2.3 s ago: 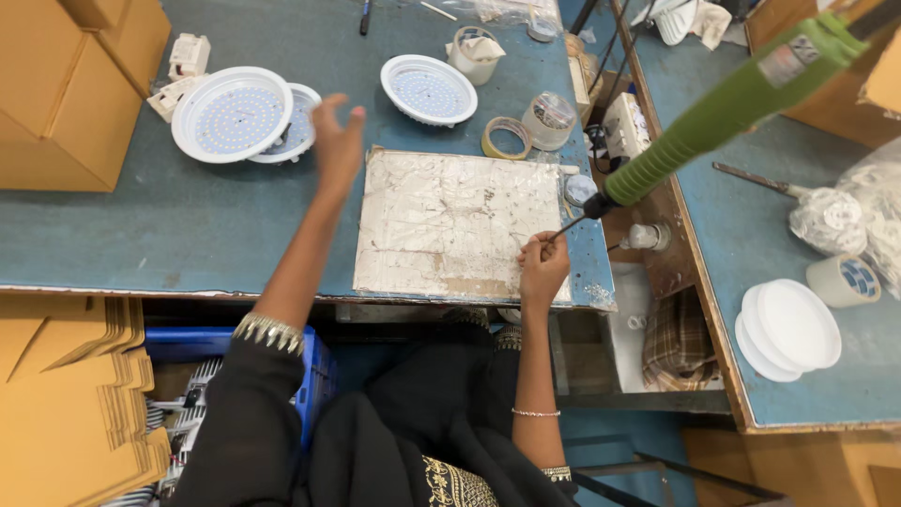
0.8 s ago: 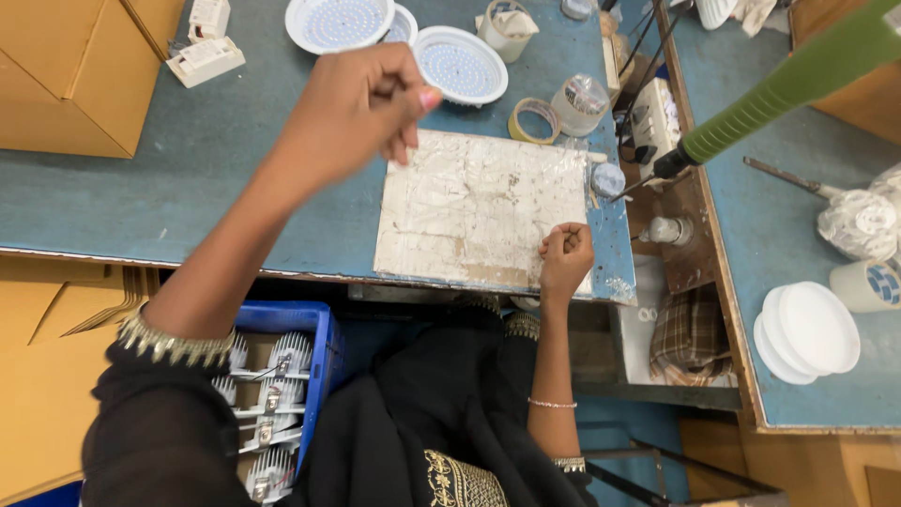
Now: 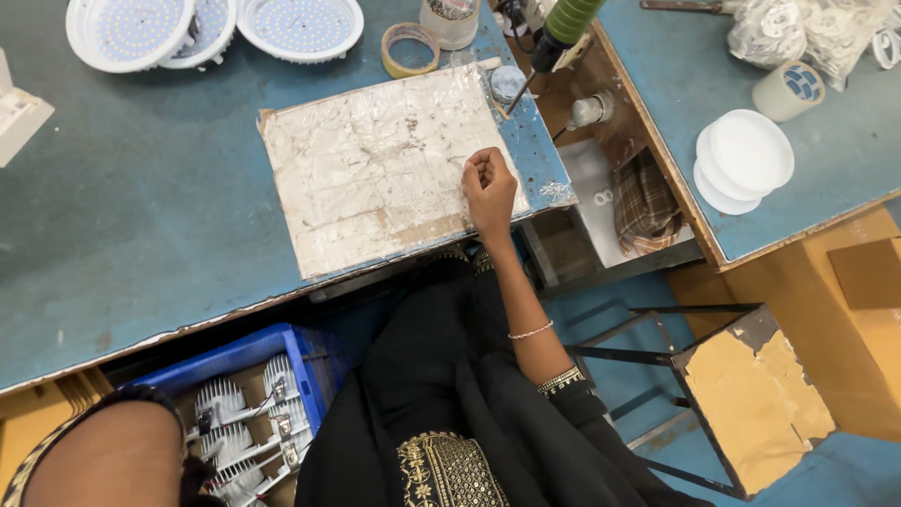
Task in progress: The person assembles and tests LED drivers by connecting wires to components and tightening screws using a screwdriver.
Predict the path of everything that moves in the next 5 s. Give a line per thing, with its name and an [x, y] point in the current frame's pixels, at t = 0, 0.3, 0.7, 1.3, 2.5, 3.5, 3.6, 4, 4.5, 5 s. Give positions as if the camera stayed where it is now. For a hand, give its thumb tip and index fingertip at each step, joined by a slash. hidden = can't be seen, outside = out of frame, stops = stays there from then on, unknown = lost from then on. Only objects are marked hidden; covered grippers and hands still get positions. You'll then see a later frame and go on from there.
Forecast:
white rectangular LED driver: [20, 124] [20, 124] [20, 124] [20, 124] [116, 61] [290, 193] [284, 191] [246, 184] stops
white rectangular LED driver: [4, 77] [4, 77] [4, 77] [4, 77] [105, 17] [354, 163] [356, 165] [325, 207] [361, 164] [335, 189]
left hand: [277, 350]/[238, 353] [261, 379]/[229, 366] [262, 320]/[236, 294] [84, 183]/outside [171, 77]/[80, 35] [290, 214]/[267, 183] [283, 212]/[265, 184] [248, 206]/[223, 185] stops
right hand: [468, 163]/[470, 166] [465, 163]/[467, 166] [467, 163]/[469, 166] [464, 167]/[468, 164] [463, 167]/[465, 168] [394, 186]/[386, 143] [378, 187]/[372, 145] [333, 228]/[346, 193] [368, 185]/[384, 153] [404, 120]/[391, 106]

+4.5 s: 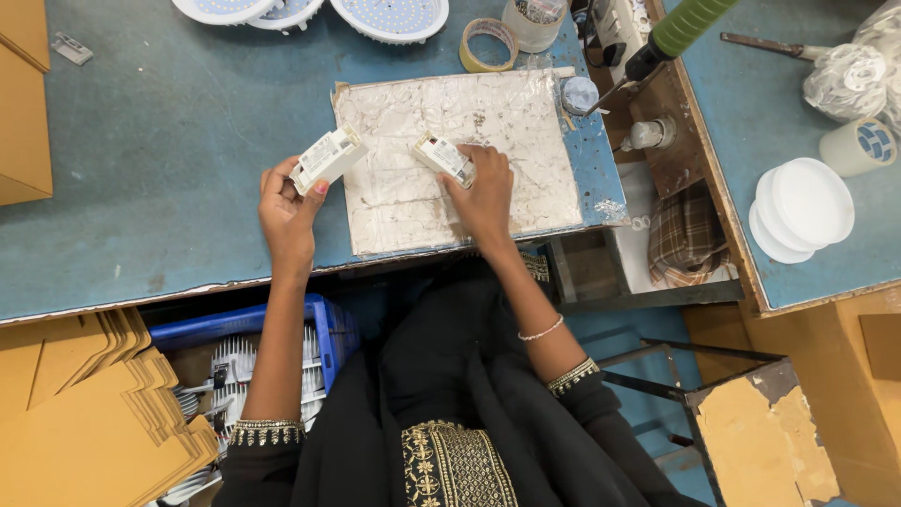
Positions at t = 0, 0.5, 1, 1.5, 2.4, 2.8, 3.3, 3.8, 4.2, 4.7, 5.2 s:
white rectangular LED driver: [445, 159] [416, 182] stops
right hand: [439, 179]/[461, 149] [482, 118]/[471, 102] [482, 127]/[476, 122] [481, 120]/[479, 119] [475, 121]/[480, 119] [531, 28]/[530, 35] [490, 77]/[486, 76] [480, 121]/[485, 120] [486, 142]/[483, 136] [532, 27]/[530, 24] [452, 168]/[448, 150]

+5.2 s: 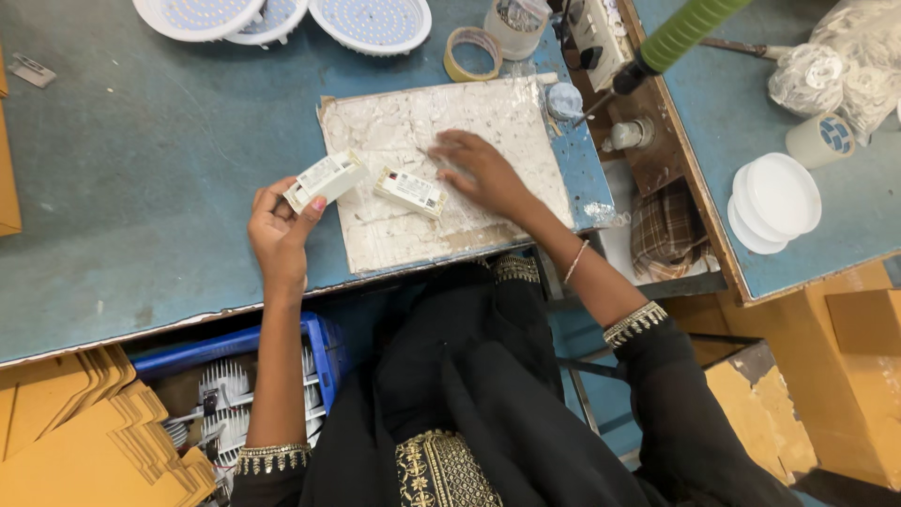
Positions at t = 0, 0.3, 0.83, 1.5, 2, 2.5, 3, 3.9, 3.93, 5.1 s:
white rectangular LED driver: [325, 182] [325, 183] [322, 184] [328, 195] [395, 209] [468, 184] [457, 190] [461, 175] [461, 176] [433, 187]
white rectangular LED driver: [408, 192] [408, 192] [408, 192] [399, 231] [403, 239] [496, 171] [463, 204] [478, 164] [478, 165] [457, 169]
left hand: [320, 199]/[300, 179] [319, 201]/[299, 182] [318, 202]/[300, 183] [334, 218]/[307, 184] [387, 205]/[381, 180] [315, 187]/[329, 181] [322, 190]/[335, 184] [454, 179]/[469, 135] [454, 178]/[468, 138] [447, 164]/[439, 151]
right hand: [444, 173]/[439, 154] [466, 159]/[465, 156] [485, 141]/[482, 127] [414, 252]/[407, 210] [410, 269]/[411, 190] [519, 175]/[453, 181] [459, 224]/[463, 167] [492, 179]/[471, 165] [493, 179]/[471, 166] [456, 166]/[456, 143]

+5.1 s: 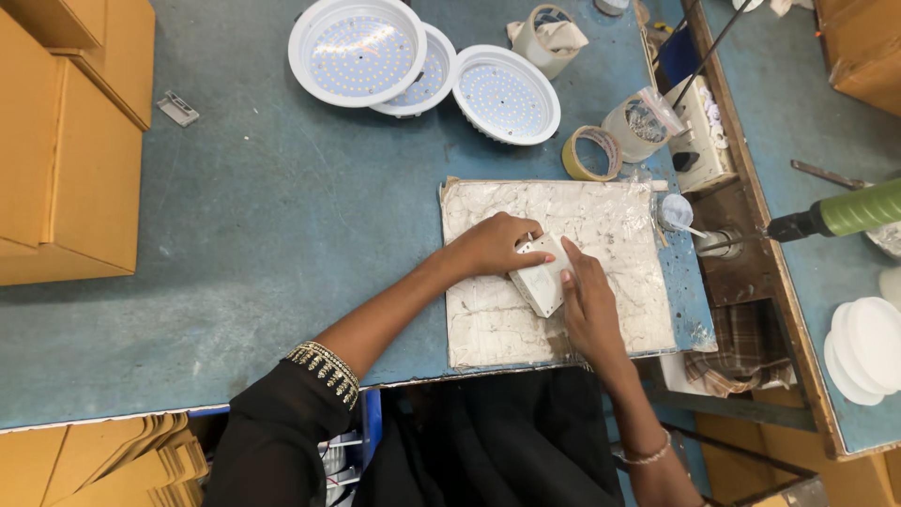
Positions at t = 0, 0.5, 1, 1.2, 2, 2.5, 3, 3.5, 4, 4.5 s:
white rectangular LED driver: hidden hidden hidden hidden hidden hidden hidden hidden [501, 217] [441, 206]
black and blue marker pen: hidden outside outside outside outside [696, 362] outside outside outside outside
left hand: [551, 263]/[537, 242] [549, 231]/[540, 228] [543, 219]/[539, 218] [541, 216]/[535, 219] [530, 216]/[529, 218] [525, 222]/[528, 219] outside/[623, 475] outside outside [452, 195]/[397, 191]
right hand: [565, 269]/[563, 243] [557, 287]/[590, 242] [519, 286]/[548, 233] [540, 124]/[555, 90] outside [624, 367]/[617, 346] [595, 503]/[583, 487] outside outside outside

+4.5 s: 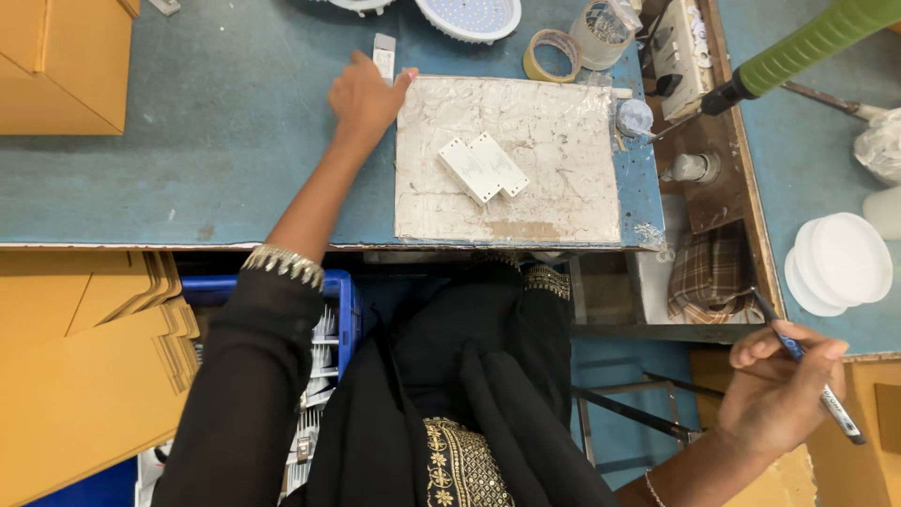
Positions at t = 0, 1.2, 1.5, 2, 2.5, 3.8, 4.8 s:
white rectangular LED driver: [469, 170] [469, 170] [469, 170] [469, 170] [468, 180] [477, 225] [469, 218]
white rectangular LED driver: [498, 165] [498, 165] [498, 165] [498, 165] [496, 176] [505, 219] [497, 212]
white rectangular LED driver: [383, 59] [455, 168] [539, 151] [520, 151] [500, 168] stops
black and blue marker pen: [805, 366] [514, 232] [567, 202] [554, 184] [516, 192] [546, 165] [491, 201]
small grey plastic cover: [165, 6] [165, 6] [170, 0] [238, 11] [325, 78] [325, 78] hidden
left hand: [409, 73]/[360, 69] [418, 175]/[438, 155] [222, 19]/[176, 1] [249, 11]/[223, 15] [441, 185]/[475, 143] [444, 243]/[499, 189] [448, 245]/[497, 193]
right hand: [837, 368]/[777, 353] [475, 212]/[498, 209] [545, 176]/[562, 184] [529, 173]/[544, 171] [479, 207]/[513, 179] [555, 167]/[550, 177] [469, 222]/[478, 214]

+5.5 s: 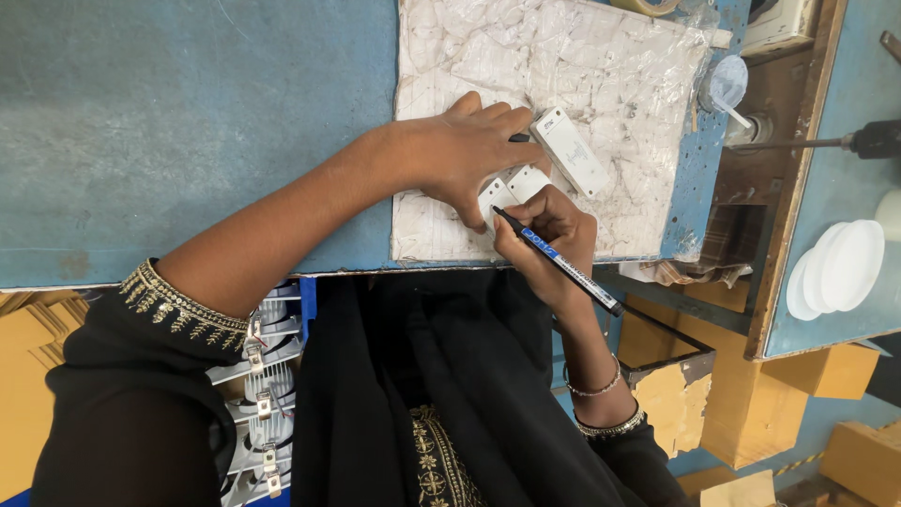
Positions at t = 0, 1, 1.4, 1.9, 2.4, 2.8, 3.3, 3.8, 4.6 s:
white rectangular LED driver: [497, 204] [496, 205] [495, 205] [495, 206] [495, 206] [497, 208] [509, 227] stops
black and blue marker pen: [556, 259] [550, 261] [556, 260] [553, 257] [553, 256] [555, 256] [589, 236] stops
right hand: [497, 220]/[512, 222] [495, 220]/[512, 223] [497, 221]/[515, 222] [498, 217]/[517, 220] [501, 212]/[519, 217] [502, 213]/[520, 218] [532, 199]/[552, 199] stops

